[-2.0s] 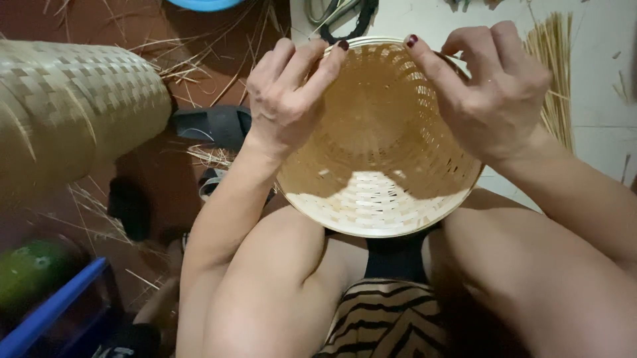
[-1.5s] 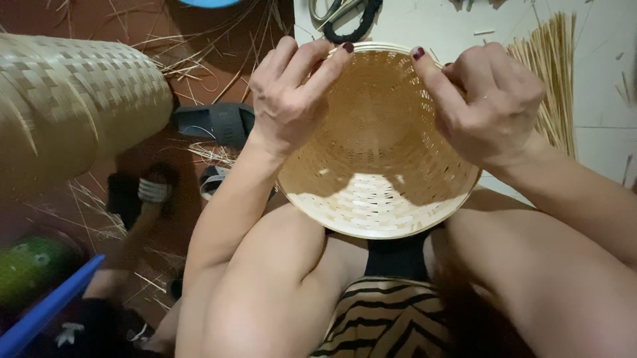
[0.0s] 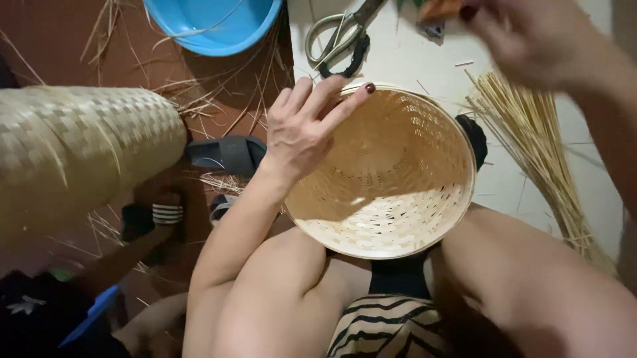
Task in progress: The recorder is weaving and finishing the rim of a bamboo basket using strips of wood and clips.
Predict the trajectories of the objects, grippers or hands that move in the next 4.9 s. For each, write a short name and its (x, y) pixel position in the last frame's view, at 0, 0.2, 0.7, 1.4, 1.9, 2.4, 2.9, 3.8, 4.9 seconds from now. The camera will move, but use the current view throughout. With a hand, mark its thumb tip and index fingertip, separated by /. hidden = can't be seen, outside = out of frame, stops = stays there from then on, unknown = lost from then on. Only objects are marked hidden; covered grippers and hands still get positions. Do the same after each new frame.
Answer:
woven bamboo basket: (378, 171) (375, 171) (378, 170) (380, 127) (372, 142) (369, 138) (372, 143) (378, 113) (381, 135)
orange clothespin: hidden (399, 85) (341, 84) (277, 83) (269, 138) (270, 150) (272, 150) (281, 166) (292, 195)
left hand: (326, 106)/(364, 82) (335, 105)/(368, 81) (343, 109)/(367, 87) (266, 129)/(264, 89) (303, 99)/(317, 68) (310, 92)/(310, 86) (317, 89)/(332, 71) (296, 96)/(306, 60) (313, 84)/(342, 50)

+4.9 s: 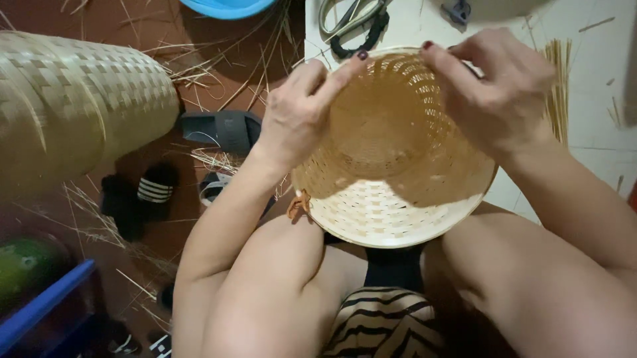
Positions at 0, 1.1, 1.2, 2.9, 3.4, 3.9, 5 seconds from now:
woven bamboo basket: (394, 149) (407, 143) (406, 145) hidden hidden hidden (400, 95)
orange clothespin: (299, 205) (357, 242) (359, 244) hidden hidden hidden (379, 207)
purple clothespin: (457, 13) (457, 13) (457, 13) (457, 13) (384, 8) (273, 0) (334, 13)
left hand: (324, 89)/(361, 58) (321, 86)/(366, 52) (320, 89)/(363, 55) (405, 1)/outside (435, 42)/(436, 27) (266, 2)/outside (310, 15)/outside
right hand: (448, 62)/(431, 60) (456, 50)/(439, 54) (463, 51)/(442, 55) unknown

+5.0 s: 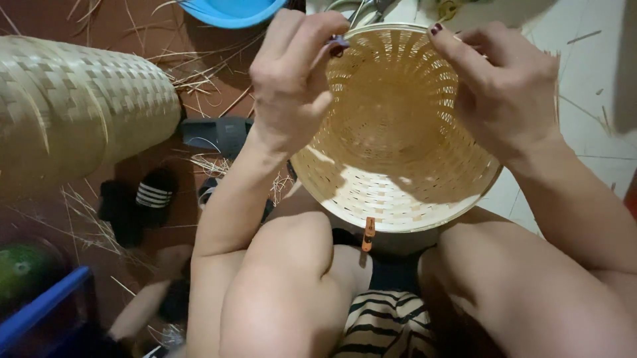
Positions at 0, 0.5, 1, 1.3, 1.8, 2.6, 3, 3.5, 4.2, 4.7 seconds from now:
woven bamboo basket: (395, 129) (400, 131) (397, 139) (402, 118) (406, 133) (410, 148) (417, 154) (419, 154) (419, 153) (414, 161)
orange clothespin: (368, 235) (373, 236) (399, 238) (466, 205) (482, 210) (492, 214) (502, 217) (503, 217) (503, 217) (502, 222)
purple clothespin: (337, 45) (357, 39) (316, 83) (297, 104) (290, 136) (300, 150) (307, 161) (310, 164) (309, 159) (305, 173)
left hand: (314, 51)/(335, 24) (337, 49)/outside (354, 52)/(372, 19) (326, 52)/(334, 32) (337, 63)/(344, 56) (345, 78)/(365, 60) (356, 87)/(368, 61) (356, 94)/(366, 78) (361, 90)/(372, 62) (359, 87)/(360, 85)
right hand: (478, 62)/(440, 38) (467, 71)/(433, 44) (441, 46)/(400, 37) (422, 29)/(407, 19) (429, 40)/(396, 36) (422, 53)/(410, 57) (413, 64)/(407, 65) (442, 64)/(440, 66) (443, 71)/(416, 73) (434, 74)/(410, 78)

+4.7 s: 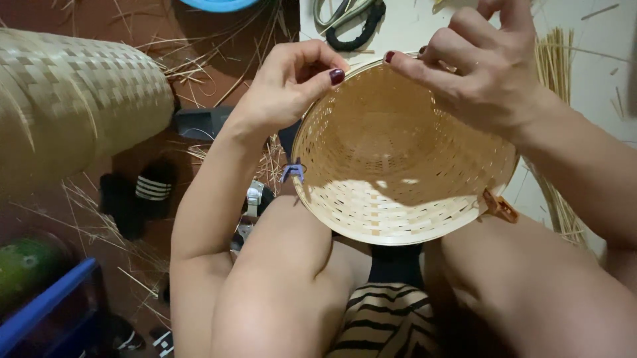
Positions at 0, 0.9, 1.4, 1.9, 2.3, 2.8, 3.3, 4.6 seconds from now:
woven bamboo basket: (404, 149) (403, 143) (419, 140) (421, 148) (423, 148) (410, 150) (409, 154) (408, 157)
orange clothespin: (500, 207) (507, 190) (536, 149) hidden hidden hidden hidden (481, 100)
purple clothespin: (293, 172) (292, 176) (322, 203) (335, 223) (353, 235) (357, 243) (360, 249) (364, 252)
left hand: (341, 77)/(342, 75) (355, 70)/(372, 59) (346, 74)/(395, 42) (338, 102)/(386, 50) (330, 114)/(368, 53) (328, 95)/(371, 54) (325, 98)/(374, 65) (320, 100)/(370, 62)
right hand: (417, 56)/(391, 63) (464, 48)/(456, 49) (471, 47)/(453, 38) (457, 59)/(443, 45) (446, 60)/(424, 42) (456, 60)/(438, 55) (466, 65)/(462, 56) (457, 61)/(466, 54)

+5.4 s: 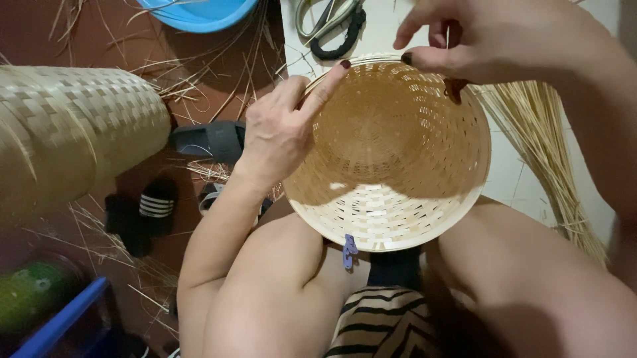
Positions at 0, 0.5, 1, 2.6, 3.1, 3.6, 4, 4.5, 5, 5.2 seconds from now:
woven bamboo basket: (387, 154) (382, 154) (383, 153) (394, 127) (392, 127) (387, 126) (384, 125) (381, 124) (377, 131) (377, 131)
orange clothespin: (455, 89) (453, 90) (450, 91) hidden (435, 27) hidden hidden hidden hidden (410, 33)
purple clothespin: (349, 252) (349, 253) (350, 253) (390, 238) (384, 237) (379, 234) (375, 233) (378, 232) (372, 237) (371, 237)
left hand: (299, 104)/(343, 66) (306, 101)/(341, 63) (330, 78)/(375, 47) (313, 70)/(351, 29) (307, 66)/(346, 32) (305, 68)/(342, 30) (305, 65)/(342, 29) (302, 67)/(341, 26) (300, 74)/(343, 33) (296, 73)/(341, 33)
right hand: (416, 53)/(411, 37) (410, 81)/(386, 66) (421, 62)/(407, 35) (405, 13)/(414, 10) unknown

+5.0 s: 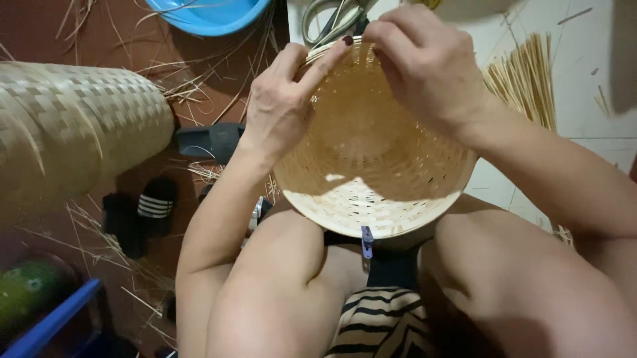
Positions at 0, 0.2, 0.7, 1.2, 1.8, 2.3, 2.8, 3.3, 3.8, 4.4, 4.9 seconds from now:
woven bamboo basket: (375, 138) (375, 138) (375, 137) (375, 134) (377, 132) (381, 116) (391, 107) (373, 114) (391, 103) (377, 106) (354, 93)
orange clothespin: hidden (410, 44) (401, 44) (358, 38) (351, 26) (360, 2) (381, 0) (347, 7) outside outside outside
purple clothespin: (366, 243) (365, 243) (366, 243) (367, 239) (377, 239) (376, 229) (379, 224) (377, 231) (380, 223) (360, 219) (349, 219)
left hand: (301, 78)/(345, 41) (297, 77)/(343, 40) (299, 74)/(345, 42) (301, 75)/(344, 42) (294, 85)/(324, 25) (239, 77)/(241, 41) (245, 114)/(248, 86) (252, 127)/(253, 111) (283, 102)/(246, 25) (270, 127)/(260, 50) (245, 122)/(221, 41)
right hand: (384, 45)/(378, 30) (396, 77)/(400, 39) (415, 44)/(412, 31) (371, 47)/(368, 31) (452, 94)/(445, 33) (467, 84)/(467, 20) (502, 111)/(509, 67) (478, 164)/(461, 146) (473, 50)/(467, 20) (470, 66)/outside (444, 187)/(410, 172)

